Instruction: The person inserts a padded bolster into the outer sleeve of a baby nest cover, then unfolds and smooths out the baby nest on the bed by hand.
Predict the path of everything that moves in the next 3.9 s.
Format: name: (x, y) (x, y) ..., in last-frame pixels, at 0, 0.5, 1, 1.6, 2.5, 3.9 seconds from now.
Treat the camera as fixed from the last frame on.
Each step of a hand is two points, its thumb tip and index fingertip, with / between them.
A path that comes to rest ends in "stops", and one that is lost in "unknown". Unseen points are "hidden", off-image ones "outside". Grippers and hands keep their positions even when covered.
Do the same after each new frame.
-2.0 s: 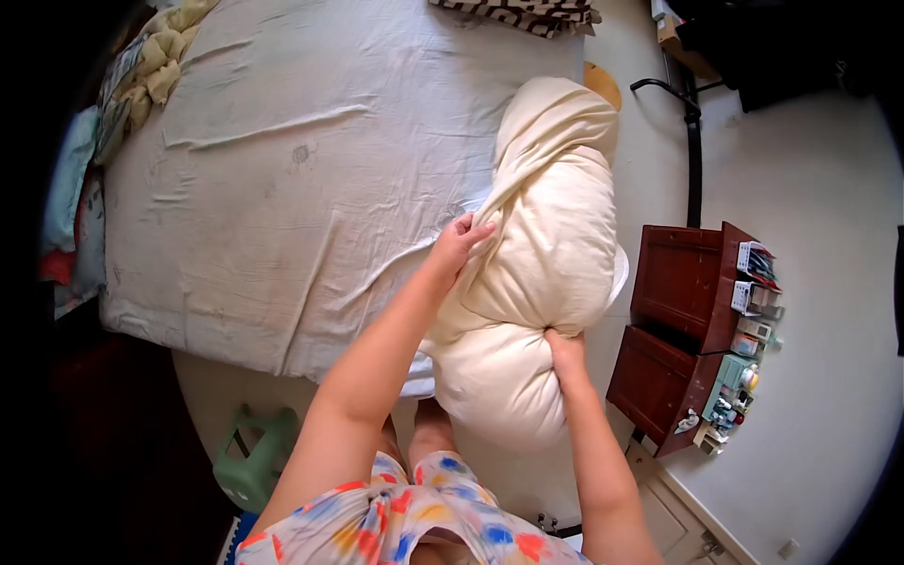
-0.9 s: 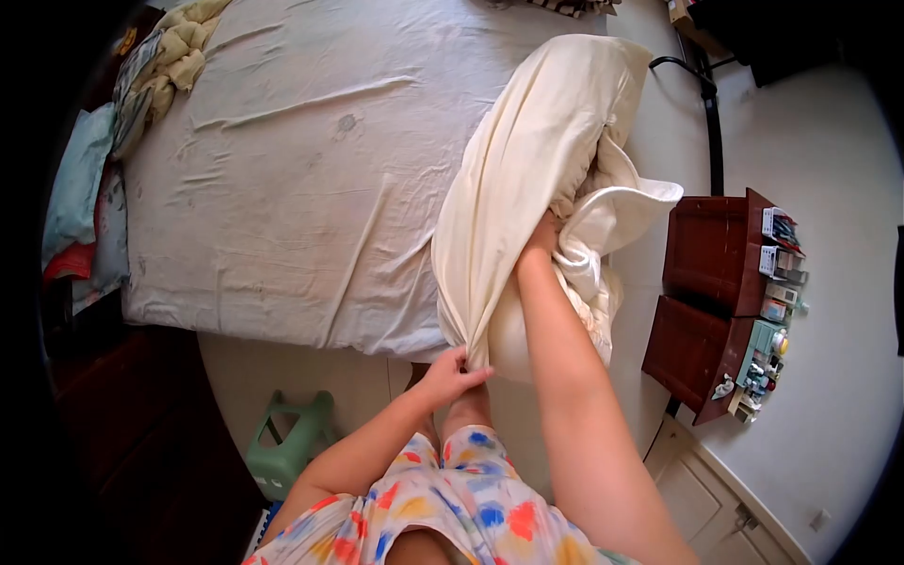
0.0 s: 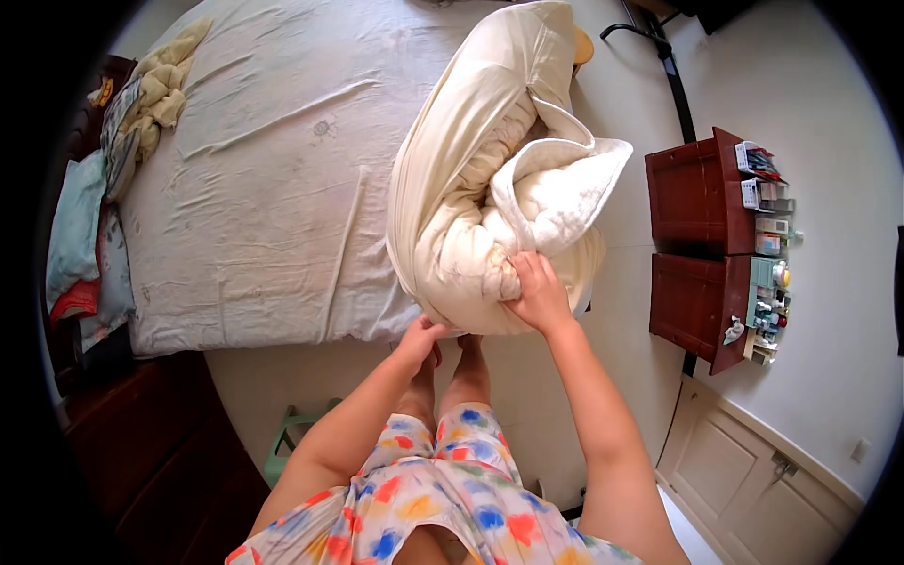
cream baby nest cover: (487, 169) (477, 175) (489, 177) (469, 194) (390, 210) (322, 197)
padded bolster with quilted base: (508, 212) (482, 204) (493, 200) (470, 187) (335, 209) (267, 117)
left hand: (447, 327)/(452, 321) (426, 297)/(425, 287) (458, 301)/(442, 285) (372, 295)/(359, 282) (345, 311)/(336, 288) (224, 265)/(231, 255)
right hand: (506, 295)/(512, 260) (444, 292)/(442, 256) (573, 274)/(594, 271) (492, 305)/(523, 268) (387, 248)/(418, 227) (387, 316)/(395, 298)

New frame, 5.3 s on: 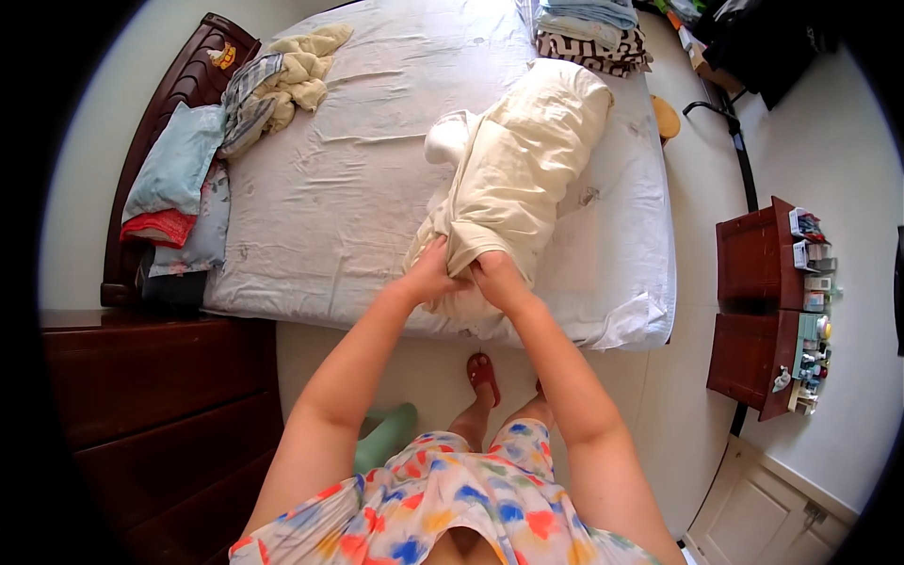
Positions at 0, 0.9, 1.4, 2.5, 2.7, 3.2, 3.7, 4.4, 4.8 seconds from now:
cream baby nest cover: (511, 191) (527, 182) (533, 184) (560, 178) (558, 184) (544, 171) (540, 176) (532, 195) (535, 199)
padded bolster with quilted base: (449, 138) (468, 159) (473, 168) (510, 193) (514, 187) (492, 197) (484, 203) (465, 212) (464, 215)
left hand: (473, 282)/(468, 237) (506, 225)/(514, 230) (516, 274)/(516, 254) (507, 159)/(513, 147) (516, 160)/(513, 159) (483, 306)/(477, 243) (542, 287)/(530, 260) (493, 278)/(482, 257) (483, 272)/(491, 262)
right hand: (470, 259)/(463, 236) (533, 245)/(530, 227) (546, 270)/(549, 243) (554, 268)/(566, 261) (563, 267)/(559, 260) (552, 257)/(543, 244) (529, 232)/(515, 218) (512, 317)/(538, 280) (514, 314)/(548, 273)

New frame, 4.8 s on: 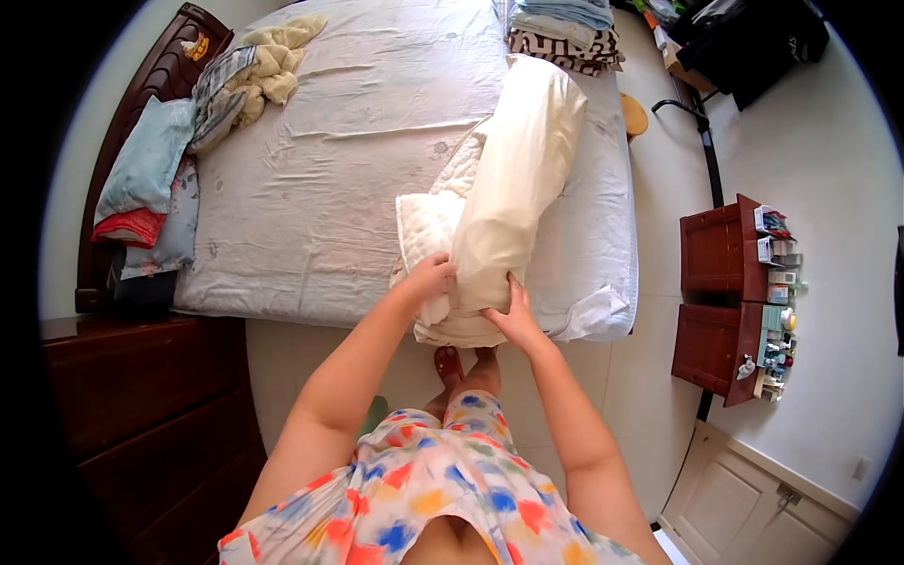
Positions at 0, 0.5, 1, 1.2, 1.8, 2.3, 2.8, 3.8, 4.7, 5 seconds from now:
cream baby nest cover: (503, 201) (493, 201) (503, 204) (499, 208) (504, 199) (514, 186) (517, 181) (508, 188) (495, 185) (499, 183)
padded bolster with quilted base: (434, 216) (424, 218) (436, 217) (429, 218) (441, 208) (450, 202) (458, 198) (443, 195) (427, 200) (429, 203)
left hand: (453, 272)/(459, 262) (447, 275)/(446, 261) (480, 251)/(468, 260) (467, 230)/(465, 245) (476, 262)/(470, 248) (484, 259)/(487, 253) (495, 258)/(497, 257) (444, 225)/(450, 226) (467, 252)/(466, 238) (476, 259)/(483, 264)
right hand: (483, 311)/(514, 271) (465, 315)/(488, 277) (486, 344)/(499, 292) (493, 320)/(500, 281) (502, 256)/(493, 236) (513, 251)/(513, 231) (525, 256)/(528, 246) (519, 270)/(511, 239) (486, 241)/(483, 233) (498, 249)/(491, 239)

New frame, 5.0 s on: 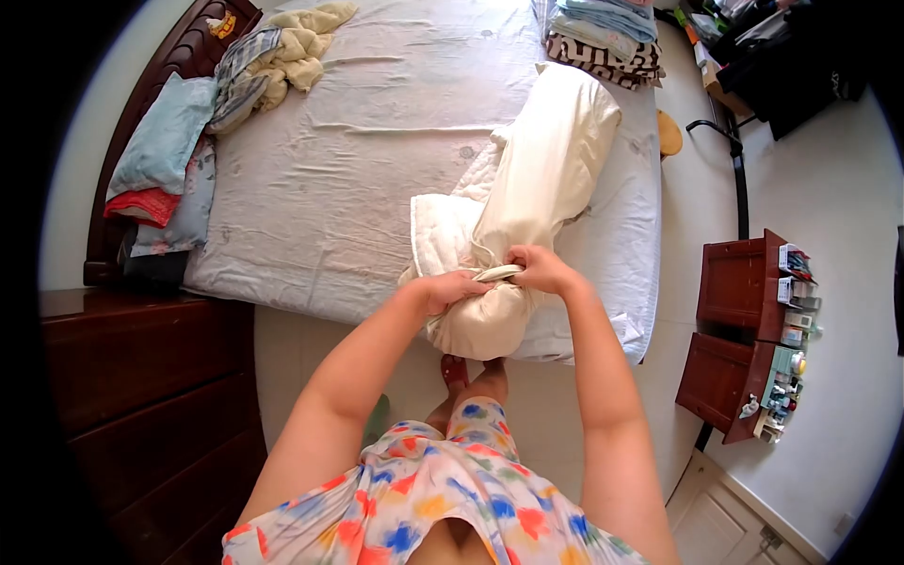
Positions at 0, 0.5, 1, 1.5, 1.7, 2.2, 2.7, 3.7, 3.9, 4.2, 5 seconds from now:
cream baby nest cover: (524, 208) (526, 212) (534, 227) (541, 240) (546, 244) (539, 241) (546, 243) (539, 251) (537, 252) (531, 247) (554, 246)
padded bolster with quilted base: (448, 222) (450, 231) (459, 240) (469, 245) (474, 246) (460, 244) (472, 243) (464, 253) (464, 251) (465, 247) (496, 237)
left hand: (491, 288)/(499, 292) (487, 303)/(479, 290) (503, 291)/(521, 264) (514, 293)/(514, 278) (518, 296)/(530, 277) (499, 258)/(513, 245) (517, 286)/(539, 269) (515, 288)/(525, 265) (497, 306)/(497, 275) (460, 306)/(439, 268) (512, 340)/(521, 307)
right hand: (517, 279)/(510, 266) (499, 315)/(517, 303) (493, 333)/(518, 310) (512, 349)/(531, 331) (514, 348)/(530, 334) (513, 383)/(522, 370) (520, 322)/(536, 321) (522, 354)/(539, 342) (543, 326)/(551, 313) (531, 304)/(532, 287) (551, 338)/(554, 330)

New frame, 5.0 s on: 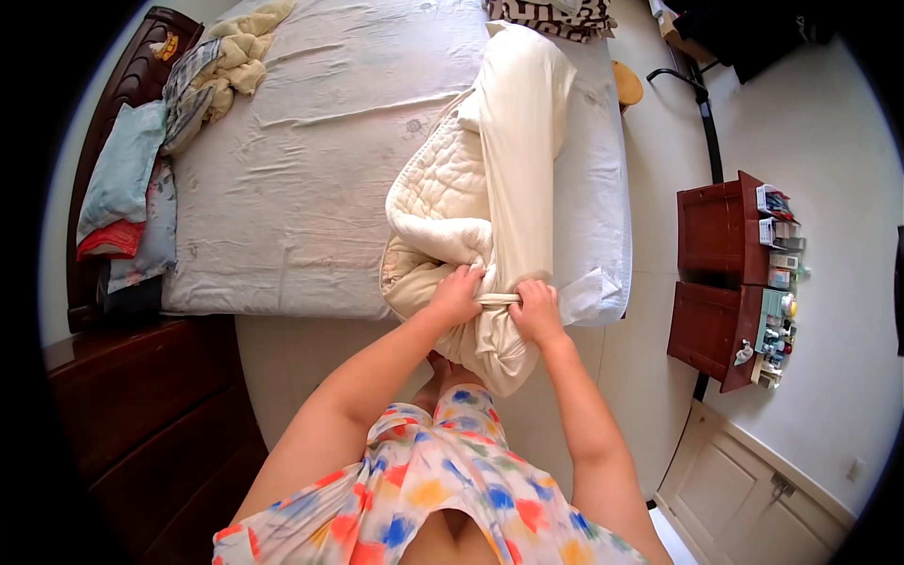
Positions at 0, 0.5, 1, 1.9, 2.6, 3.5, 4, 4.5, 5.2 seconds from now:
cream baby nest cover: (508, 205) (520, 202) (531, 209) (528, 191) (490, 214) (487, 204) (528, 221) (552, 217) (545, 144)
padded bolster with quilted base: (446, 205) (464, 214) (473, 216) (475, 196) (488, 222) hidden hidden hidden hidden
left hand: (478, 308)/(482, 274) (477, 311)/(479, 279) (498, 319)/(507, 300) (489, 261)/(490, 234) (409, 234)/(413, 230) (478, 284)/(479, 281) (474, 290)/(454, 258) (508, 239)/(478, 216) (498, 169)/(483, 149)
right hand: (518, 301)/(520, 293) (530, 288)/(539, 288) (536, 282)/(528, 279) (509, 257)/(529, 251) (542, 247)/(539, 243) (520, 252)/(523, 263) (565, 279)/(591, 269) (571, 238)/(602, 245) (553, 147)/(561, 125)

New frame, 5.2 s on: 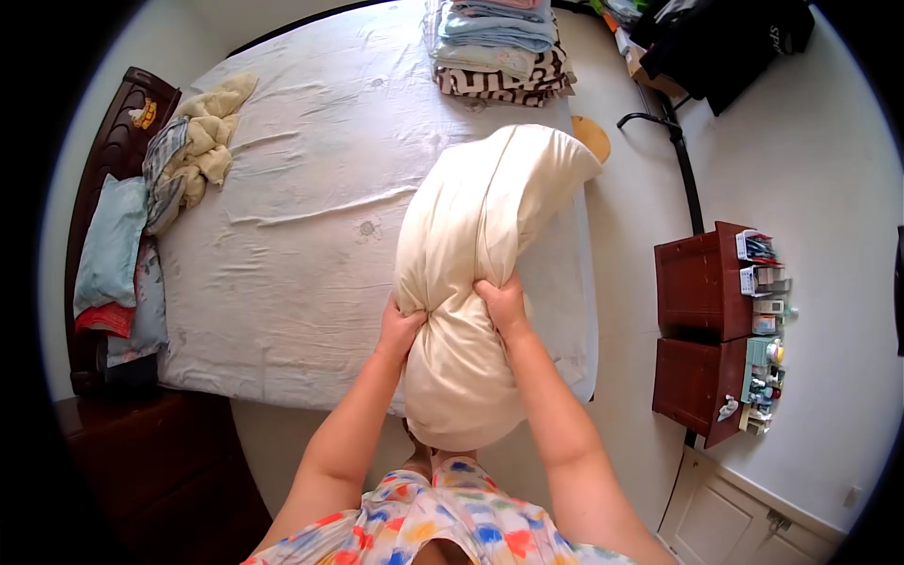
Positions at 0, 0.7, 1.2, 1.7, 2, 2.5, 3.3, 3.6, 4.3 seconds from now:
cream baby nest cover: (473, 275) (456, 305) (466, 337) (467, 347) (466, 366) (451, 357) (454, 360) (450, 368) (461, 343)
left hand: (426, 310)/(414, 282) (433, 420)/(426, 396) (421, 431)/(424, 409) (436, 419)/(425, 388) (435, 426)/(430, 415) (429, 477)/(428, 474) (454, 490)/(465, 479) (433, 432)/(424, 408) (396, 430)/(388, 419)
right hand: (479, 282)/(490, 251) (481, 408)/(506, 385) (450, 442)/(500, 429) (463, 432)/(481, 422) (483, 452)/(495, 433) (474, 419)/(472, 411) (466, 436)/(487, 423) (462, 442)/(464, 430) (536, 408)/(539, 394)

